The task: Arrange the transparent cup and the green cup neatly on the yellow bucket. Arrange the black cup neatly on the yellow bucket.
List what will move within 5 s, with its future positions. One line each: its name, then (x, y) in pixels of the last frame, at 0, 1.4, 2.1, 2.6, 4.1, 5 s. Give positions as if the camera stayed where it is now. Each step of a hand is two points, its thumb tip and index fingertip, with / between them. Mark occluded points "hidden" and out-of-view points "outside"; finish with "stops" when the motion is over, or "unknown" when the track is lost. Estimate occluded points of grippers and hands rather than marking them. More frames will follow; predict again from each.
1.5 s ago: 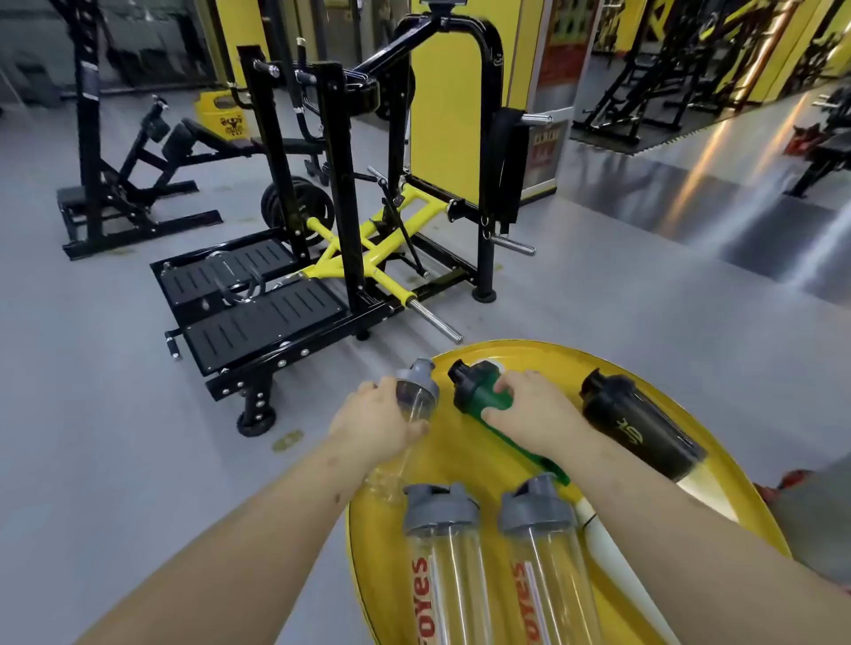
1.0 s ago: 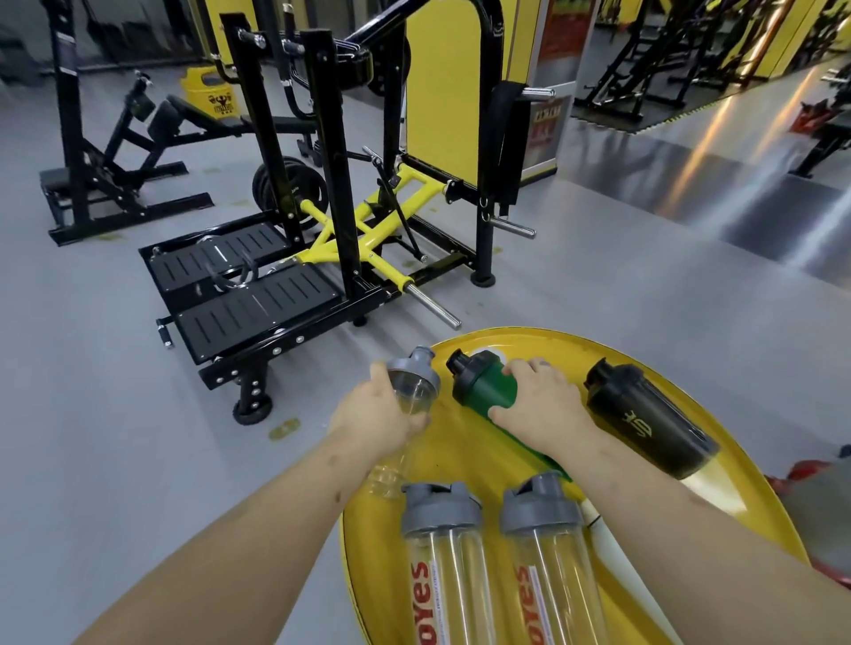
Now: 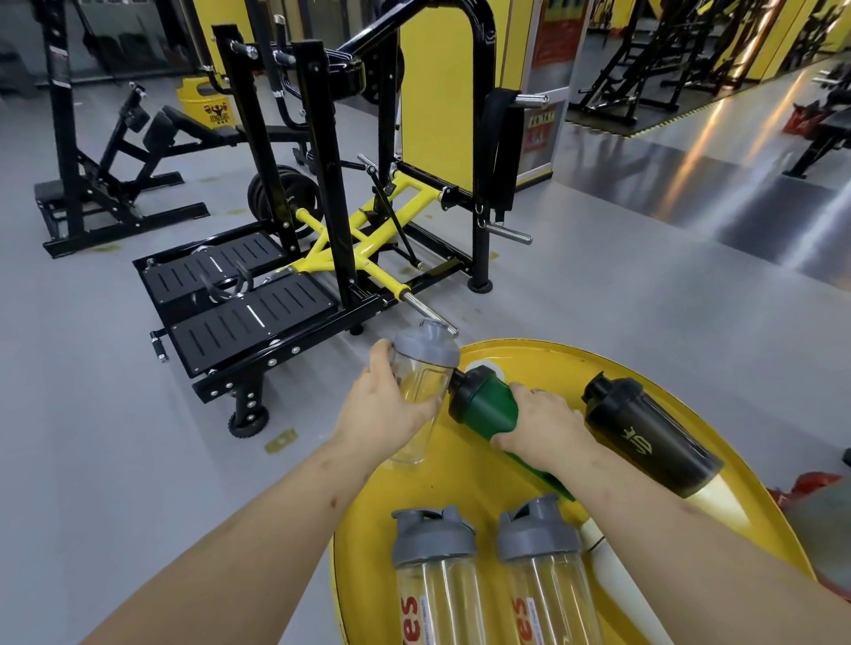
small clear shaker cup with grey lid: (420, 390) (442, 394) stops
green shaker cup with black lid: (508, 427) (526, 423) (529, 401) (538, 387) stops
left hand: (441, 391)/(389, 339) (462, 415)/(420, 354) (460, 414)/(419, 362) (461, 414)/(416, 364) (459, 428)/(413, 373) (513, 446)/(501, 455)
right hand: (490, 434)/(511, 384) (501, 427)/(542, 380) (503, 409)/(544, 368) (517, 407)/(560, 355) (524, 421)/(567, 363) (642, 435)/(642, 399)

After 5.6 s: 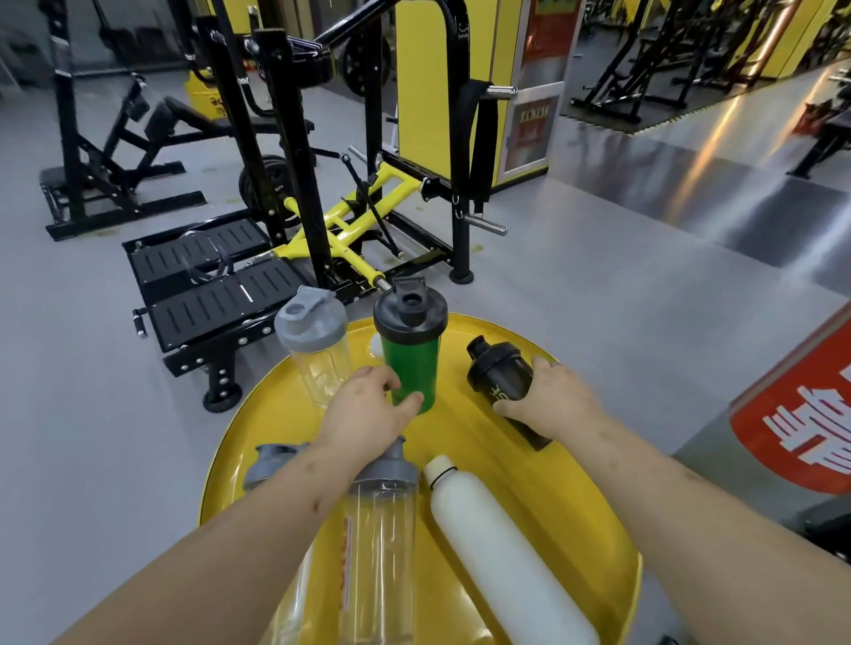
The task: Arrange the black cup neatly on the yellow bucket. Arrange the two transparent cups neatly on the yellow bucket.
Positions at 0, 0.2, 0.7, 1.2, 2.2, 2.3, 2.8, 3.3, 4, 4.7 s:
black shaker cup with gold logo: (512, 390) (510, 390) (507, 375) stops
clear FoYes shaker cup with grey lid: (286, 548) (286, 548) (286, 548) (286, 548) (286, 548) (286, 548) (286, 548) (286, 548) (292, 539) (286, 516)
left hand: (418, 390)/(396, 385) (422, 394)/(402, 392) (418, 383)/(372, 350) (426, 373)/(379, 338) (430, 375)/(386, 344) (429, 375)/(384, 344) (389, 387)/(358, 359) (323, 420)/(309, 392) (292, 495)/(238, 480) (290, 488)/(252, 469)
right hand: (491, 406)/(529, 377) (489, 411)/(529, 379) (494, 396)/(527, 362) (492, 395)/(532, 352) (488, 400)/(532, 358) (487, 401)/(532, 358) (491, 414)/(533, 385) (448, 431)/(480, 422) (355, 500)/(402, 516) (337, 529)/(390, 539)

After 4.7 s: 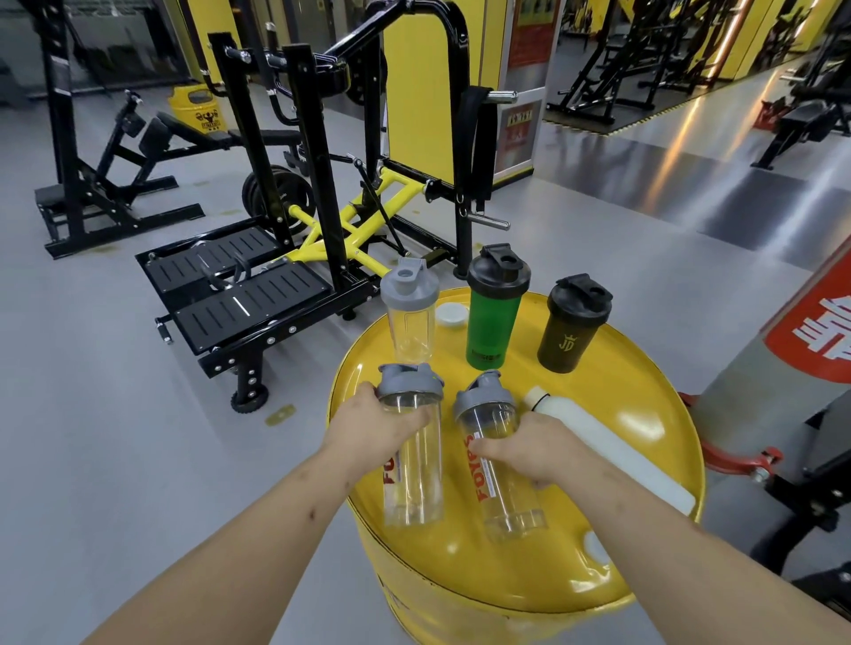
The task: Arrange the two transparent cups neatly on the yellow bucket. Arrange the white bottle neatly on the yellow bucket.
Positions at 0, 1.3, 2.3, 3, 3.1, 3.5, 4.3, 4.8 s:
clear FoYes shaker cup with grey lid: (412, 446) (411, 389) stops
clear FoYes shaker cup with grey lid: (497, 453) (493, 424) (510, 386) stops
left hand: (432, 411)/(385, 405) (428, 409)/(384, 354) (430, 407)/(391, 358) (428, 409)/(392, 360) (431, 410)/(393, 358) (430, 429)/(385, 411) (547, 455)/(539, 472) (574, 452)/(555, 473)
right hand: (469, 443)/(509, 451) (468, 412)/(513, 411) (484, 406)/(528, 361) (482, 410)/(529, 361) (480, 409)/(529, 360) (493, 424)/(550, 363) (590, 464)/(613, 431) (590, 460)/(614, 448)

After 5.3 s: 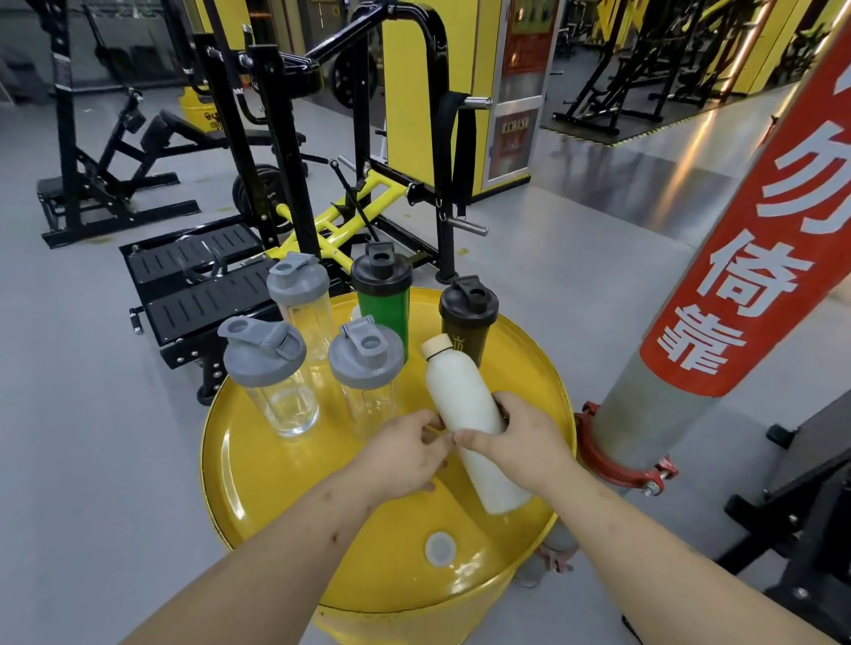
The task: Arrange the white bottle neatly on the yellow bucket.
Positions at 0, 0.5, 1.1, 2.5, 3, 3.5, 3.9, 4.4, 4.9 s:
white bottle with cream cap: (473, 424) (473, 386) (472, 378) stops
left hand: (454, 433)/(445, 431) (449, 424)/(447, 381) (449, 426)/(445, 374) (366, 437)/(337, 468) (354, 413)/(343, 386) (360, 408)/(352, 397) (343, 425)/(343, 425) (249, 430)/(248, 436) (256, 399)/(250, 365)
right hand: (456, 429)/(485, 410) (454, 417)/(488, 363) (454, 411)/(487, 358) (424, 459)/(434, 455) (370, 417)/(405, 372) (374, 413)/(401, 373) (375, 448)/(399, 451) (285, 434)/(320, 405) (277, 405)/(315, 377)

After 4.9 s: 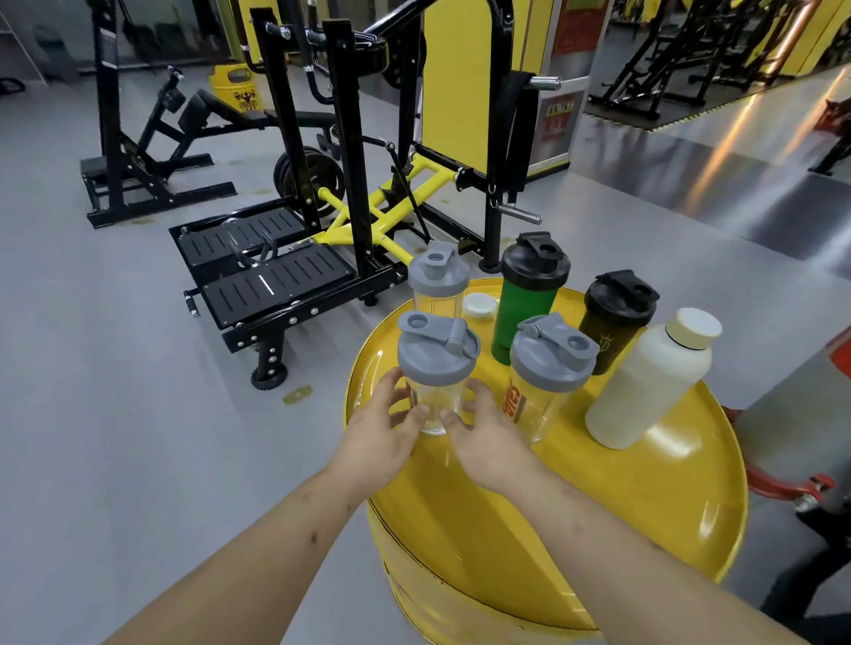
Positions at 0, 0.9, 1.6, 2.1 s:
left hand: (428, 398)/(410, 361) (489, 460)/(482, 474) (555, 428)/(490, 372) (545, 413)/(508, 371)
right hand: (444, 405)/(468, 374) (521, 470)/(533, 501) (616, 431)/(659, 425) (617, 423)/(650, 419)

